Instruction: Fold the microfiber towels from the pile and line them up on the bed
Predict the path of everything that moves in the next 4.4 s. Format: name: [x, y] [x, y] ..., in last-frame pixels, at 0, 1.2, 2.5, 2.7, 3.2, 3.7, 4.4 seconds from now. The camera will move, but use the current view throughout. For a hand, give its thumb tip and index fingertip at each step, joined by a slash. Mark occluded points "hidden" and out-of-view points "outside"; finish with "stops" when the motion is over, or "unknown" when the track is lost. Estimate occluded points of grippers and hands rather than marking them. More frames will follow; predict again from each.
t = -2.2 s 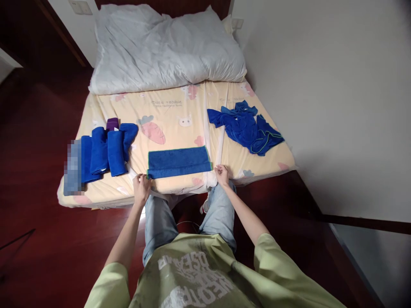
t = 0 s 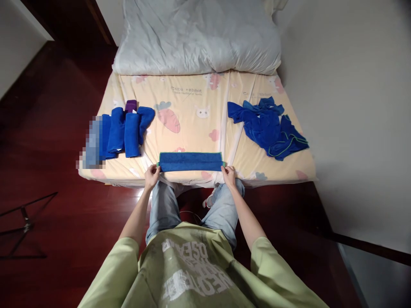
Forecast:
teal-blue microfiber towel with green trim: [191, 162] [190, 161] [191, 156] [192, 155] [194, 155] [181, 128] [142, 130]
left hand: [160, 167]/[158, 166] [160, 172]/[166, 163] [162, 152]/[162, 150] [165, 156]/[167, 155] [168, 158]/[171, 152] [162, 154]/[160, 150] [150, 155]/[145, 154]
right hand: [222, 166]/[225, 172] [221, 170]/[216, 163] [218, 152]/[219, 155] [221, 151]/[224, 151] [213, 150]/[214, 156] [185, 111]/[190, 115] [105, 111]/[114, 110]

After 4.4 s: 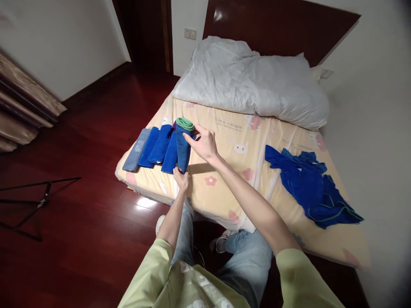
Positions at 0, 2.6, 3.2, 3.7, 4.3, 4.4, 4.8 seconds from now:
teal-blue microfiber towel with green trim: [184, 147] [183, 157] stops
royal blue microfiber towel with green trim: [331, 205] [368, 213] outside outside [287, 265] [277, 260] outside
right hand: [183, 133]/[187, 134] [405, 209]/[405, 210] unknown

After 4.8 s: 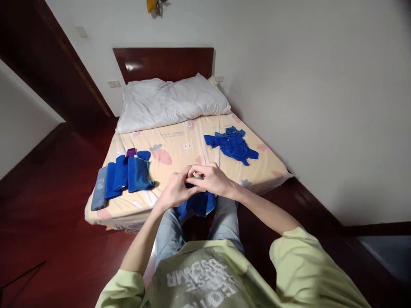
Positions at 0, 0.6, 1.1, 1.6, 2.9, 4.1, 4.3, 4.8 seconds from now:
royal blue microfiber towel with green trim: [196, 202] [184, 200] [180, 195] [182, 196] [173, 181] [209, 165] [208, 163] [197, 178]
left hand: [206, 188]/[202, 172] [194, 174]/[192, 175] [178, 173]/[178, 174] [181, 174]/[179, 179] [117, 143]/[103, 142] [127, 152]/[125, 150] [126, 147]/[124, 147] [162, 157]/[160, 159]
right hand: [186, 179]/[191, 180] [188, 204]/[190, 194] [185, 190]/[186, 192] [186, 206]/[189, 204] [227, 176]/[227, 177] [293, 134]/[293, 136] [287, 132]/[287, 134] unknown

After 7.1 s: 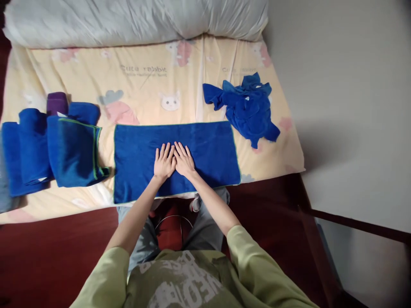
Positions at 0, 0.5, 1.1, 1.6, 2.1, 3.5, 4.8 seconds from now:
left hand: [175, 158]/[175, 146] [145, 158]/[138, 146] [174, 172]/[175, 160] [136, 185]/[129, 170] [135, 186]/[129, 171] [158, 219]/[164, 215] [178, 118]/[179, 116]
right hand: [173, 158]/[170, 146] [222, 147]/[227, 139] [173, 173]/[171, 160] [226, 169]/[229, 158] [227, 169]/[230, 158] [183, 193]/[184, 193] [184, 196]/[183, 196]

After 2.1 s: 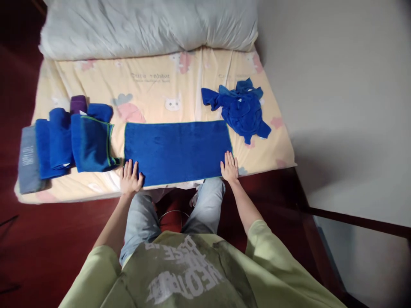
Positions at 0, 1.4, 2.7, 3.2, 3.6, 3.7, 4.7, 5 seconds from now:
royal blue microfiber towel with green trim: [179, 152] [179, 154] [179, 153] [179, 153] [182, 150] [181, 150] [176, 120] [172, 154]
left hand: [143, 174]/[137, 161] [162, 201]/[166, 199] [180, 117]/[181, 115] [178, 116]/[181, 116] [171, 99]/[171, 99] [162, 90]/[160, 92] outside outside
right hand: [223, 162]/[226, 153] [184, 181]/[185, 182] [184, 184]/[184, 185] [184, 184]/[183, 185] [202, 185]/[200, 185] [213, 183]/[211, 183] [360, 78]/[321, 103] [329, 171]/[302, 166]

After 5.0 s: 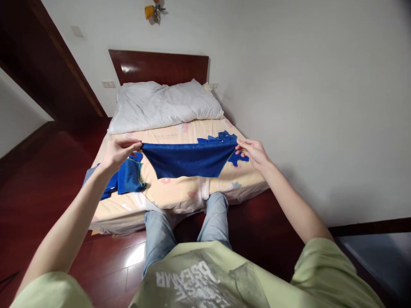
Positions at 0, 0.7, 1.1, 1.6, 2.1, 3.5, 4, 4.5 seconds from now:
royal blue microfiber towel with green trim: [189, 159] [181, 164] [178, 132] [181, 170] [181, 174] stops
left hand: [142, 145]/[141, 143] [146, 148]/[144, 148] [146, 134]/[144, 134] [157, 191]/[157, 192] [157, 193]/[155, 192] [158, 161]/[157, 162] [176, 167]/[173, 162] [179, 168]/[179, 163]
right hand: [235, 139]/[237, 145] [212, 141]/[215, 143] [211, 128]/[212, 132] [203, 179]/[206, 184] [205, 183]/[209, 187] [199, 158]/[200, 161] [187, 165]/[187, 160] [181, 167]/[180, 162]

